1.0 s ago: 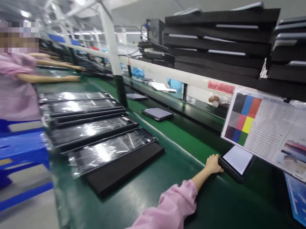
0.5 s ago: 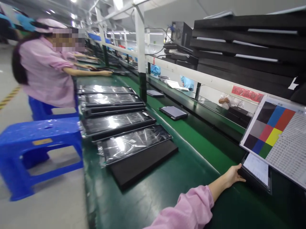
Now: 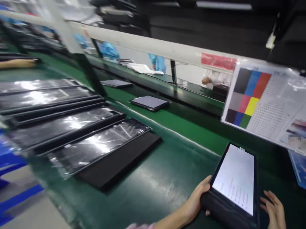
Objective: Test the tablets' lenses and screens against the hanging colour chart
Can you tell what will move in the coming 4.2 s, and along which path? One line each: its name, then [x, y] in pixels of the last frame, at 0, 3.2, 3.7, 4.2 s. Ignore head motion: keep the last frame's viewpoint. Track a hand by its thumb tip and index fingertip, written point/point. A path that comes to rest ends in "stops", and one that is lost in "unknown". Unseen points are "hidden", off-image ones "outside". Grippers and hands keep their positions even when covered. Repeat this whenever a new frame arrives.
black tablet with one white label: hidden [222, 191] [226, 200] [233, 213]

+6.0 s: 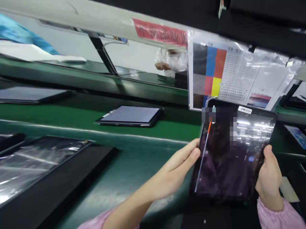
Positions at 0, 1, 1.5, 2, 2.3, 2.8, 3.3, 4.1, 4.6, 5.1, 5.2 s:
black tablet with one white label: [233, 153] [227, 178] [220, 193] [253, 129] [243, 131] [235, 135] [236, 135] [226, 153] [215, 189] [212, 188] [211, 187]
small white block: [288, 189] [288, 189] [288, 189] [288, 189] [288, 189] [288, 189] [288, 189] [288, 189] [288, 189] [286, 184] [285, 183]
left hand: [202, 150]/[209, 140] [193, 142]/[186, 157] [227, 176]/[218, 191] [216, 163]/[216, 129] [213, 159]/[205, 134] [198, 151]/[200, 141] [196, 147]/[200, 142] [199, 142]/[203, 134] [206, 150]/[205, 144] [202, 150]/[198, 140] [202, 150]/[196, 136]
right hand: [266, 143]/[256, 145] [289, 143]/[271, 135] unknown

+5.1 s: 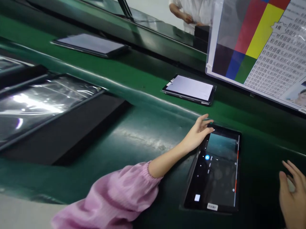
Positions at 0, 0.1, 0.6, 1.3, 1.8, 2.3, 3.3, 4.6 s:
black tablet with one white label: [214, 169] [215, 166] [214, 162] [213, 160] [212, 159] [210, 159] [193, 166] [304, 115]
small white block: [294, 189] [294, 188] [270, 169] [251, 166] [251, 166] [251, 166] [288, 182] [288, 182]
left hand: [212, 128]/[209, 115] [211, 128]/[207, 110] [205, 150]/[203, 125] unknown
right hand: [279, 171]/[280, 163] [285, 181]/[291, 176] [270, 173]/[278, 165] [253, 175]/[258, 174] [254, 175]/[259, 174] [254, 176]/[258, 174] [242, 170]/[240, 157] [262, 126]/[261, 119]

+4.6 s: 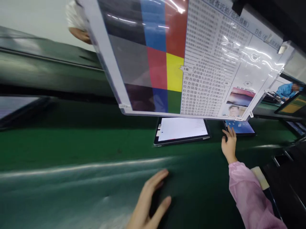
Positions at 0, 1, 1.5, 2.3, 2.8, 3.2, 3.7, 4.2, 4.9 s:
black tablet with one white label: [239, 128] [248, 139] [248, 139] [248, 139] [248, 139] [248, 139] [248, 139] hidden hidden
black tablet with two white labels: [182, 130] [201, 135] [204, 134] [210, 135] [207, 180] [206, 181] outside outside outside
right hand: [225, 137]/[222, 131] [220, 134]/[221, 137] unknown

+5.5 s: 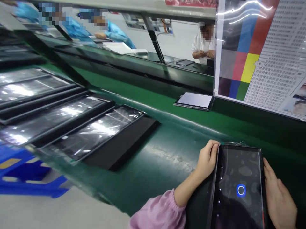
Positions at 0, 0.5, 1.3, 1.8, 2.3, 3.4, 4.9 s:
black tablet with two white labels: [240, 191] [238, 200] [238, 199] [291, 162] outside [305, 167] [229, 186]
left hand: [216, 144]/[219, 149] [217, 144]/[220, 148] [218, 143]/[221, 147] [240, 183]/[235, 144] [245, 212]/[245, 171] [247, 201]/[242, 160] [226, 152]/[222, 135]
right hand: [277, 176]/[264, 162] [269, 171]/[259, 165] [264, 172]/[255, 171] unknown

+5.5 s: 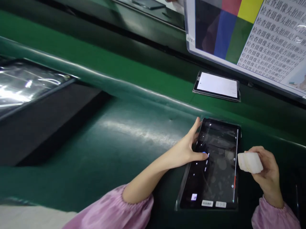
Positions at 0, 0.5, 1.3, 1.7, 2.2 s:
left hand: [208, 155]/[196, 116] [206, 155]/[199, 117] [204, 154]/[201, 118] [201, 153]/[202, 117] unknown
right hand: [250, 167]/[256, 152] [245, 169]/[247, 165] [247, 170]/[248, 164] [247, 171]/[248, 163] [248, 162]/[245, 154]

